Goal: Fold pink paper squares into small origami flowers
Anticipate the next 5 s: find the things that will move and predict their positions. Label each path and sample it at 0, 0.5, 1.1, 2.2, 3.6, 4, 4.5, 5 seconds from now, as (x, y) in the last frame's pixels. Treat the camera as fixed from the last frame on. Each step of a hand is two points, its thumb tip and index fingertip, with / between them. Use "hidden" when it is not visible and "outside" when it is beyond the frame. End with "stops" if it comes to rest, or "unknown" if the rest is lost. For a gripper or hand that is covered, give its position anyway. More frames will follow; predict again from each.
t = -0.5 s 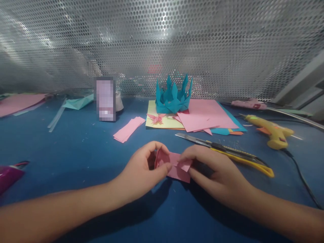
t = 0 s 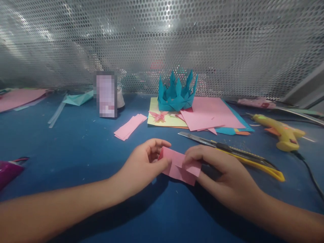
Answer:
folded pink origami paper: (178, 166) (179, 169) (181, 172) (183, 174) (181, 177) (180, 177) (182, 178) (182, 170)
left hand: (173, 157)/(170, 147) (174, 161)/(171, 148) (177, 166)/(177, 157) (182, 165)/(179, 164) (174, 175)/(174, 162) (172, 172)/(173, 162) (174, 173)/(174, 165) (179, 167)/(172, 175)
right hand: (198, 168)/(187, 168) (194, 165)/(181, 167) (186, 162)/(181, 164) (189, 163)/(184, 166) (187, 168)/(182, 172) (189, 172)/(177, 161) (197, 173)/(187, 162) (190, 166)/(187, 152)

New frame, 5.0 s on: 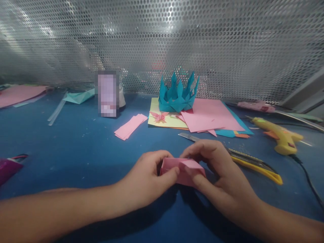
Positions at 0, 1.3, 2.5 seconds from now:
folded pink origami paper: (183, 171) (171, 159) (174, 161)
left hand: (180, 168)/(173, 176) (172, 153)/(175, 156) (179, 164)/(179, 166)

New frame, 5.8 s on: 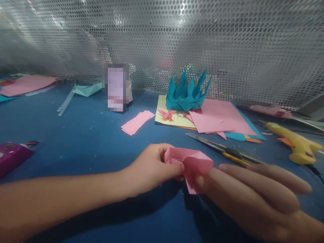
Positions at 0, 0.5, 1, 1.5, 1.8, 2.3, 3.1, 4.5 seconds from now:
folded pink origami paper: (190, 166) (183, 158) (180, 156) (181, 159) (184, 158) (181, 159) (188, 177) (192, 184)
left hand: (189, 170)/(187, 163) (190, 157)/(188, 148) (190, 160)/(183, 148) (195, 171)/(186, 161) (199, 169)/(191, 160) (190, 150)/(182, 148) (199, 160)/(193, 164) (197, 164)/(189, 166)
right hand: (215, 177)/(202, 186) (205, 163)/(201, 149) (193, 167)/(189, 169) (192, 170)/(193, 177) (193, 166)/(194, 176) (192, 172)/(195, 175) (202, 165)/(208, 176) (198, 163)/(203, 172)

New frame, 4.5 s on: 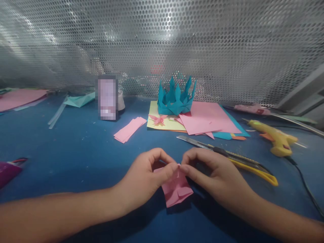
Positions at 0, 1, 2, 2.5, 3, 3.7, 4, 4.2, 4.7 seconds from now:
folded pink origami paper: (175, 185) (178, 192) (177, 182) (179, 165) (176, 166) (168, 169) (168, 170) stops
left hand: (179, 165)/(173, 169) (180, 168)/(176, 173) (176, 152)/(173, 157) (179, 163)/(169, 147) (175, 162)/(176, 158) (173, 173)/(180, 169) (177, 168)/(178, 168) (178, 165)/(177, 163) (178, 176)/(176, 175)
right hand: (180, 164)/(185, 172) (180, 169)/(186, 176) (183, 176)/(180, 164) (186, 166)/(181, 148) (183, 162)/(179, 158) (185, 173)/(181, 163) (185, 166)/(182, 163) (185, 166)/(182, 158) (182, 179)/(178, 169)

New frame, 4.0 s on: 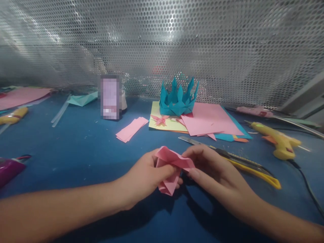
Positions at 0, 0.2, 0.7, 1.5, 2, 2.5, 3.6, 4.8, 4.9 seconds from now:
left hand: (180, 168)/(181, 168) (181, 165)/(180, 164) (181, 176)/(180, 175) (181, 176)/(180, 174) (177, 173)/(176, 172) (180, 170)/(182, 176) (176, 173)/(182, 184) (181, 173)/(181, 181) (181, 173)/(181, 180)
right hand: (188, 166)/(185, 163) (188, 166)/(186, 159) (185, 179)/(182, 168) (191, 171)/(184, 171) (190, 172)/(183, 164) (189, 173)/(178, 169) (198, 184)/(178, 175) (194, 182)/(178, 176) (193, 182)/(175, 174)

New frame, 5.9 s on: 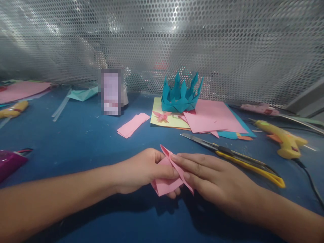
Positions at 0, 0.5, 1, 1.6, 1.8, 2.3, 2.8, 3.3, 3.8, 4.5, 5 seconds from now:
folded pink origami paper: (171, 172) (174, 168) (174, 166) (176, 172) (176, 172) (179, 177) (182, 180) (186, 189) (186, 186) (191, 186) (191, 181)
left hand: (185, 174)/(184, 186) (185, 162)/(180, 173) (184, 160)/(181, 171) (189, 165)/(182, 176) (188, 164)/(183, 173) (185, 156)/(183, 164) (184, 160)/(182, 158) (188, 164)/(183, 167) (192, 170)/(185, 164) (190, 162)/(190, 175) (187, 169)/(197, 162)
right hand: (196, 180)/(178, 176) (197, 162)/(190, 161) (187, 163)/(194, 177) (190, 158)/(198, 171) (190, 159)/(196, 172) (188, 165)/(197, 177) (191, 164)/(202, 177) (189, 166)/(199, 182) (186, 165)/(193, 179) (189, 165)/(196, 177) (192, 161)/(193, 174)

